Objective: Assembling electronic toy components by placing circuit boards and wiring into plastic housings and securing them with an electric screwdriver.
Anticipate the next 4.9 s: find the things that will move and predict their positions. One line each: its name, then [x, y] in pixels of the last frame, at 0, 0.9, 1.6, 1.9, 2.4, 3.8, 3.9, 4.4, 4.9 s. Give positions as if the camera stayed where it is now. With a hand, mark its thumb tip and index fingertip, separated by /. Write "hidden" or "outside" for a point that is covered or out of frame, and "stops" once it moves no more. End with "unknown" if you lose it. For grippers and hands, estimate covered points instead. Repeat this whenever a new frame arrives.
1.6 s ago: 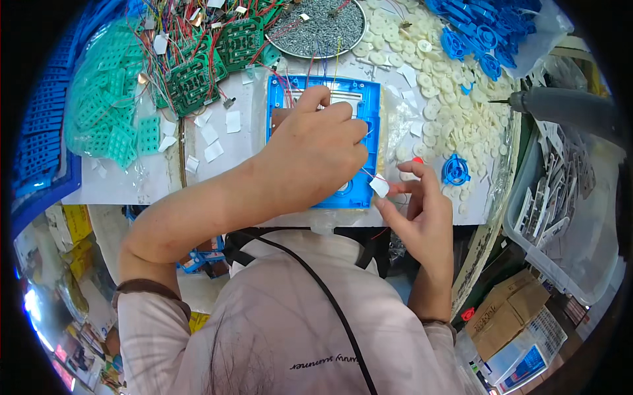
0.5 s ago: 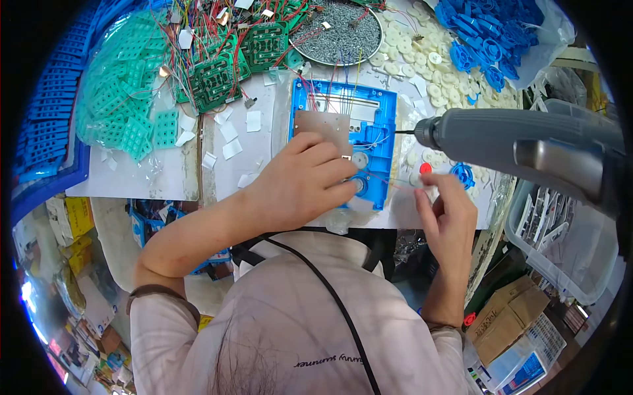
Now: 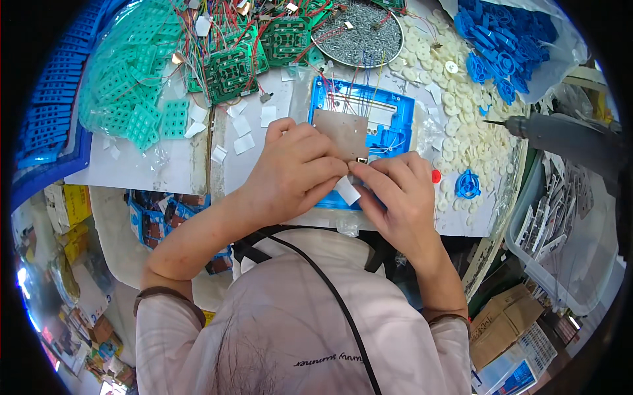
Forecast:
wired copper foil tab: [347, 191] [350, 160] [346, 162] [347, 163] [347, 163] [350, 171] [349, 171] [345, 166] [335, 179]
left hand: [328, 177]/[339, 171] [328, 166]/[331, 162] [330, 168]/[334, 163] [326, 169]/[331, 163] [334, 166]/[334, 163] [338, 176]/[338, 174] [336, 175]/[341, 172] [330, 162]/[336, 157] [329, 173]/[333, 162]
right hand: [363, 188]/[356, 165] [361, 163]/[359, 152] [354, 168]/[355, 160] [356, 168]/[358, 160] [356, 169]/[358, 161] [354, 180]/[356, 162] [355, 180]/[358, 164] [350, 187]/[349, 177] [350, 188]/[346, 177]

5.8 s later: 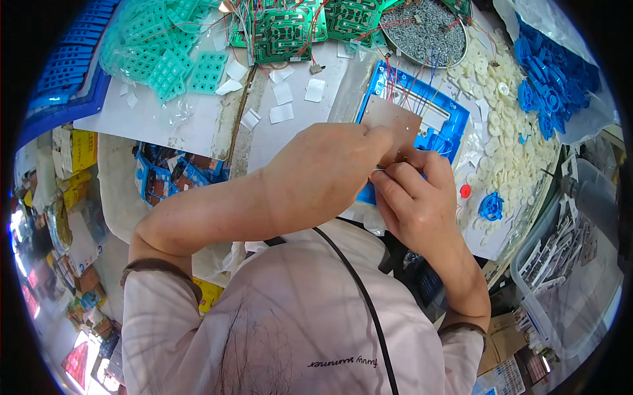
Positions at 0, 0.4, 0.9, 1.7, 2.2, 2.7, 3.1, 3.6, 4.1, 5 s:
red wire with small microphone: hidden [319, 189] [330, 164] [405, 206] [397, 203] [398, 197] [398, 201] [396, 202] [409, 209] [390, 197]
blue and yellow wires: [431, 81] [431, 81] [431, 81] [431, 81] [431, 81] [431, 81] [431, 81] [431, 81] [431, 81] [396, 100]
left hand: [369, 166]/[366, 156] [314, 140]/[306, 125] [330, 164]/[325, 164] [378, 208]/[389, 200] [368, 210]/[377, 204] [362, 207]/[373, 201] [356, 209]/[371, 205] [357, 212]/[379, 207] [370, 221]/[401, 213] [377, 133]/[386, 116]
right hand: [381, 189]/[379, 174] [381, 206]/[375, 176] [368, 218]/[358, 170] [406, 219]/[415, 208] [409, 218]/[412, 211] [410, 212]/[417, 209] [407, 218]/[417, 212] [402, 215]/[412, 209] [414, 218]/[413, 209] [403, 100]/[417, 103]

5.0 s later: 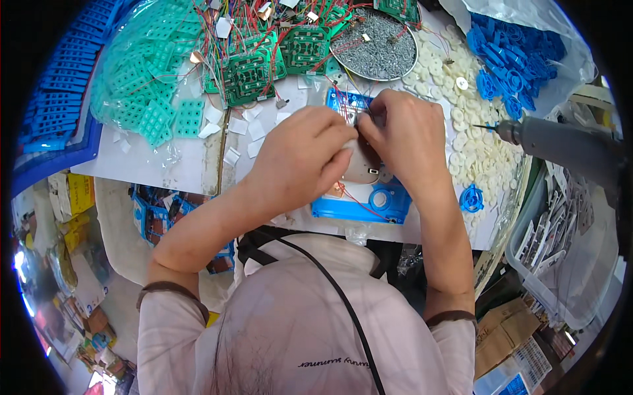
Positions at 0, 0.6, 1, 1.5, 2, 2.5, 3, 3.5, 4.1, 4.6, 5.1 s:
blue and yellow wires: [357, 118] [368, 99] [382, 109] [381, 114] [379, 119] [378, 124] [356, 134] [372, 143] hidden hidden hidden
left hand: [343, 152]/[348, 135] [354, 98]/[356, 88] [352, 110]/[351, 97] [334, 123]/[332, 112] [344, 111]/[339, 104] [365, 130]/[364, 122] [344, 92]/[338, 81] [373, 124]/[372, 120] [370, 153]/[370, 145] [383, 137]/[386, 127] [376, 132]/[378, 124]
right hand: [365, 117]/[380, 117] [369, 118]/[374, 117] [373, 118]/[380, 122] [359, 116]/[370, 120] [347, 164]/[350, 161] [394, 140]/[399, 124] [388, 135]/[392, 128] [390, 163]/[394, 161] [392, 171]/[397, 163] [402, 158]/[400, 146] [391, 147]/[396, 142]

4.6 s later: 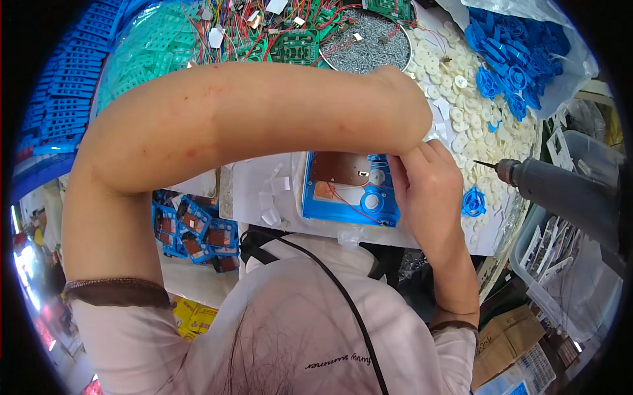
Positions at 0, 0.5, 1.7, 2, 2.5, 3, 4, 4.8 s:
blue and yellow wires: hidden hidden hidden hidden [330, 124] [342, 130] [335, 138] [335, 138]
small switch with red wires: hidden hidden hidden hidden [323, 90] [325, 89] [333, 104] [338, 115]
left hand: [376, 139]/[380, 129] [369, 134]/[371, 126] [373, 137]/[374, 130] [381, 129]/[391, 121] [294, 125]/[295, 105] [320, 154]/[323, 140] [328, 115]/[319, 102] [329, 127]/[332, 113]
right hand: [395, 160]/[391, 149] [385, 149]/[390, 144] [386, 167]/[378, 145] [387, 179]/[376, 148] [381, 156]/[374, 138] [337, 90]/[334, 82] [426, 3]/[438, 0] [401, 153]/[396, 162]

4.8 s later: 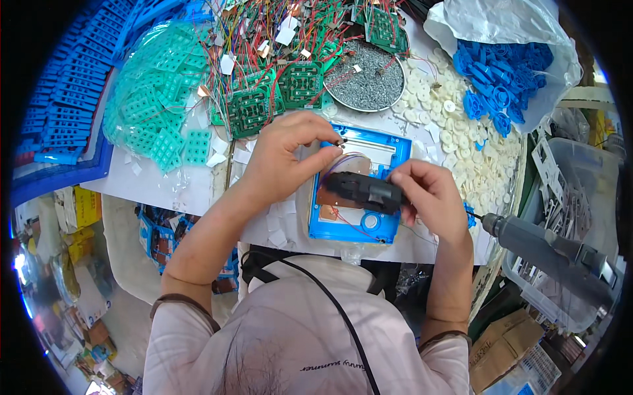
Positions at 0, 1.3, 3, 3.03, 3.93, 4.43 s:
black plastic part: [363, 191] [365, 158] [368, 197] [369, 196] [376, 205] [368, 197]
small switch with red wires: [340, 143] [352, 155] hidden hidden hidden hidden
left hand: [331, 154]/[334, 141] [343, 163]/[342, 154] [338, 179]/[343, 168] [338, 180]/[343, 169] [320, 180]/[321, 169] [342, 172]/[344, 161]
right hand: [396, 175]/[392, 183] [384, 176]/[379, 131] [374, 211]/[376, 175] [374, 211]/[376, 176] [366, 215]/[369, 179] [371, 209]/[371, 176]

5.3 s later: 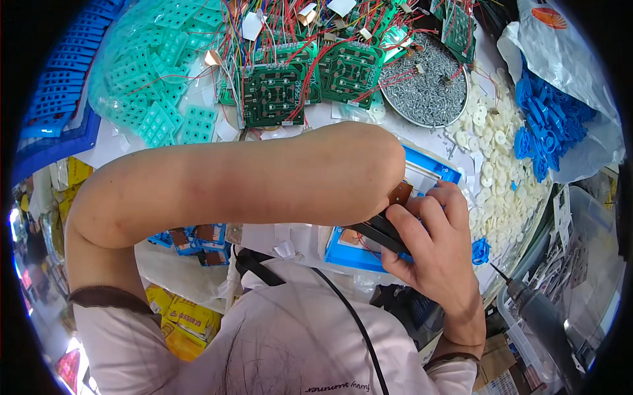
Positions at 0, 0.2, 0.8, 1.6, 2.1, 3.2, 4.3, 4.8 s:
grey electric screwdriver: [542, 326] [542, 326] [542, 326] [546, 316] [523, 338] [504, 332] [606, 269] [606, 269]
black plastic part: [379, 229] [377, 228] [378, 225] [404, 246] [403, 238] [377, 219] [417, 175] [416, 171]
left hand: [373, 201]/[354, 197] [383, 197]/[363, 190] [409, 93]/[405, 91] [394, 229]/[403, 219] [384, 242]/[401, 228] [355, 242]/[371, 202] [377, 227]/[383, 158] [378, 216]/[400, 166]
right hand: [388, 250]/[390, 210] [387, 249]/[389, 208] [389, 245]/[400, 206] [531, 365]/[583, 319] outside/[538, 367] [403, 323]/[461, 288] [431, 197]/[434, 165] [428, 194]/[440, 172]

